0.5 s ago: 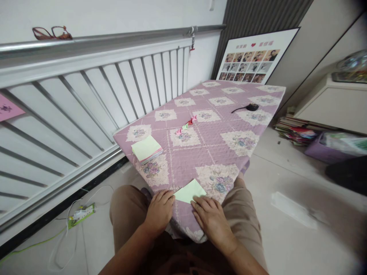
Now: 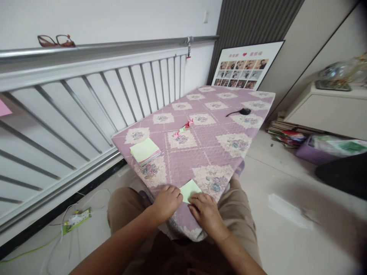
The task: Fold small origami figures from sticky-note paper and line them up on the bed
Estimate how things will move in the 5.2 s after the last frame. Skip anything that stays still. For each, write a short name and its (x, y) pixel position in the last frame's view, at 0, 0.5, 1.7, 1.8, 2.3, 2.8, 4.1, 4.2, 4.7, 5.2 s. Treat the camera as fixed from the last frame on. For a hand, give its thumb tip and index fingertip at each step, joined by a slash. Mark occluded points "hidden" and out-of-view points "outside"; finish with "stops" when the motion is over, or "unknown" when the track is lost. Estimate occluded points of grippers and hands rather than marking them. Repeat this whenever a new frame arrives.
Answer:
light green folded sticky note: (190, 190) (187, 196) (187, 195) (185, 196) (189, 206) (186, 192) (177, 190) (177, 190) (178, 188) (181, 191)
left hand: (180, 201)/(179, 199) (178, 190)/(179, 192) (179, 191)/(178, 195) (180, 192)/(179, 194) (183, 199)/(187, 197) (182, 196)/(184, 196) (173, 207)/(179, 201) (173, 205)/(178, 201) (179, 197)/(180, 198) (180, 187)/(177, 188)
right hand: (191, 205)/(188, 201) (199, 206)/(192, 196) (191, 191)/(189, 192) (190, 194)/(188, 191) (191, 194)/(190, 190) (195, 200)/(191, 200) (186, 202)/(183, 198) (188, 202)/(185, 195) (190, 196)/(189, 196) (189, 210)/(185, 194)

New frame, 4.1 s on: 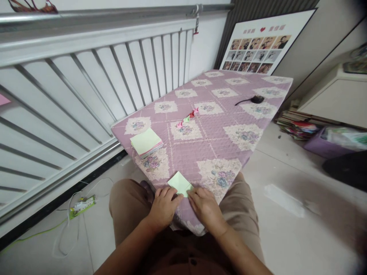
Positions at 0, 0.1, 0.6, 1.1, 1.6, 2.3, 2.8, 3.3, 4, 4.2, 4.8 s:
left hand: (177, 201)/(182, 196) (176, 199)/(181, 195) (183, 191)/(184, 193) (185, 182)/(181, 183) (177, 191)/(173, 172) (175, 198)/(181, 193) (174, 203)/(181, 197) (176, 204)/(181, 198) (171, 203)/(180, 198) (172, 202)/(180, 197) (176, 194)/(170, 176)
right hand: (190, 197)/(187, 193) (192, 196)/(190, 190) (196, 192)/(194, 191) (194, 206)/(190, 190) (195, 201)/(187, 196) (192, 189)/(196, 193) (190, 186)/(196, 191) (180, 215)/(178, 192) (192, 188)/(191, 183) (186, 188)/(188, 186) (186, 189)/(187, 191)

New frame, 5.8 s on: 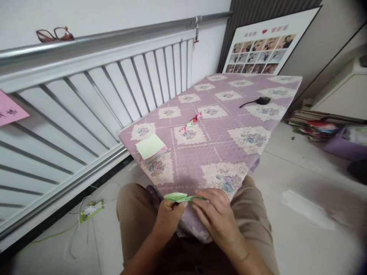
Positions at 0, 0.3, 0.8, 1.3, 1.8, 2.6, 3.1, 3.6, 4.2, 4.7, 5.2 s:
light green folded sticky note: (179, 198) (179, 200) (180, 201) (180, 201) (182, 202) (189, 198) (192, 217) (192, 216) (195, 226) (194, 220) (191, 202)
left hand: (186, 203)/(189, 202) (187, 204)/(189, 204) (187, 205)/(190, 204) (188, 207)/(191, 205) (188, 207)/(190, 207) (187, 205)/(188, 208) (185, 215)/(190, 214) (194, 216)/(188, 190) (190, 226)/(197, 221) (187, 235)/(185, 235) (179, 207)/(179, 208)
right hand: (197, 204)/(192, 200) (198, 204)/(192, 200) (197, 206)/(192, 200) (197, 206)/(191, 201) (197, 206)/(191, 205) (194, 210)/(187, 205) (200, 216)/(188, 220) (194, 217)/(195, 222) (197, 226)/(198, 229) (205, 228)/(205, 230) (198, 200)/(209, 210)

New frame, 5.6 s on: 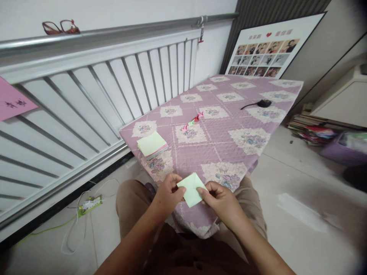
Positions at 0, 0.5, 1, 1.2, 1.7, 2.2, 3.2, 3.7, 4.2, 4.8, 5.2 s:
light green folded sticky note: (192, 189) (193, 187) (194, 188) (196, 190) (196, 188) (197, 191) (198, 201) (197, 196) (195, 198) (198, 202) (201, 205)
left hand: (188, 189)/(183, 182) (195, 199)/(195, 201) (196, 203)/(197, 204) (195, 204)/(199, 202) (194, 203)/(198, 199) (193, 205)/(194, 206) (185, 199)/(184, 204) (185, 194)/(184, 199) (181, 196)/(184, 202) (184, 200)/(190, 202) (188, 202)/(193, 206)
right hand: (198, 188)/(206, 199) (201, 187)/(209, 198) (203, 190)/(208, 200) (202, 190)/(206, 199) (204, 192)/(210, 202) (204, 190)/(206, 196) (204, 194)/(208, 200) (205, 191)/(208, 197) (204, 199)/(203, 201) (209, 213)/(204, 207) (213, 213)/(208, 211)

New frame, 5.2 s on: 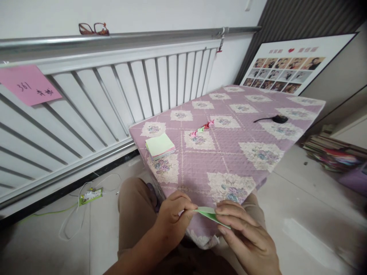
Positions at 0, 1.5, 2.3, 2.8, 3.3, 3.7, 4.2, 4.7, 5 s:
light green folded sticky note: (208, 213) (201, 209) (197, 200) (197, 196) stops
left hand: (194, 208)/(199, 212) (198, 217)/(200, 216) (188, 198)/(189, 200) (188, 194)/(188, 189) (191, 195)/(192, 191) (191, 195)/(192, 190) (190, 196)/(192, 191) (190, 196)/(191, 197) (188, 202)/(196, 198)
right hand: (220, 223)/(215, 220) (202, 202)/(201, 207) (205, 200)/(203, 193) (206, 196)/(204, 190) (203, 196)/(203, 188) (204, 197)/(203, 189) (204, 197)/(204, 193) (206, 199)/(203, 198) (209, 205)/(204, 200)

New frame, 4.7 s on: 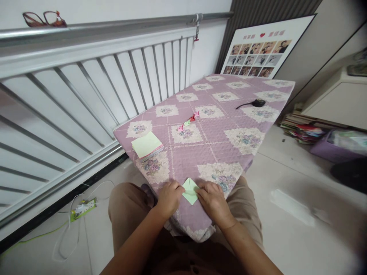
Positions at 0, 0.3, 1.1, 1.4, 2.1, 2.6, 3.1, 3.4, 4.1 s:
left hand: (182, 192)/(184, 192) (181, 198)/(188, 193) (184, 203)/(192, 195) (184, 203)/(191, 195) (185, 203)/(191, 194) (183, 211)/(193, 203) (183, 190)/(181, 181) (184, 190)/(182, 184) (184, 192)/(184, 188)
right hand: (198, 192)/(195, 191) (201, 198)/(195, 193) (197, 189)/(194, 188) (197, 192)/(193, 191) (200, 201)/(192, 196) (197, 195)/(198, 196) (195, 192)/(198, 186) (195, 193)/(198, 186) (195, 193)/(195, 182)

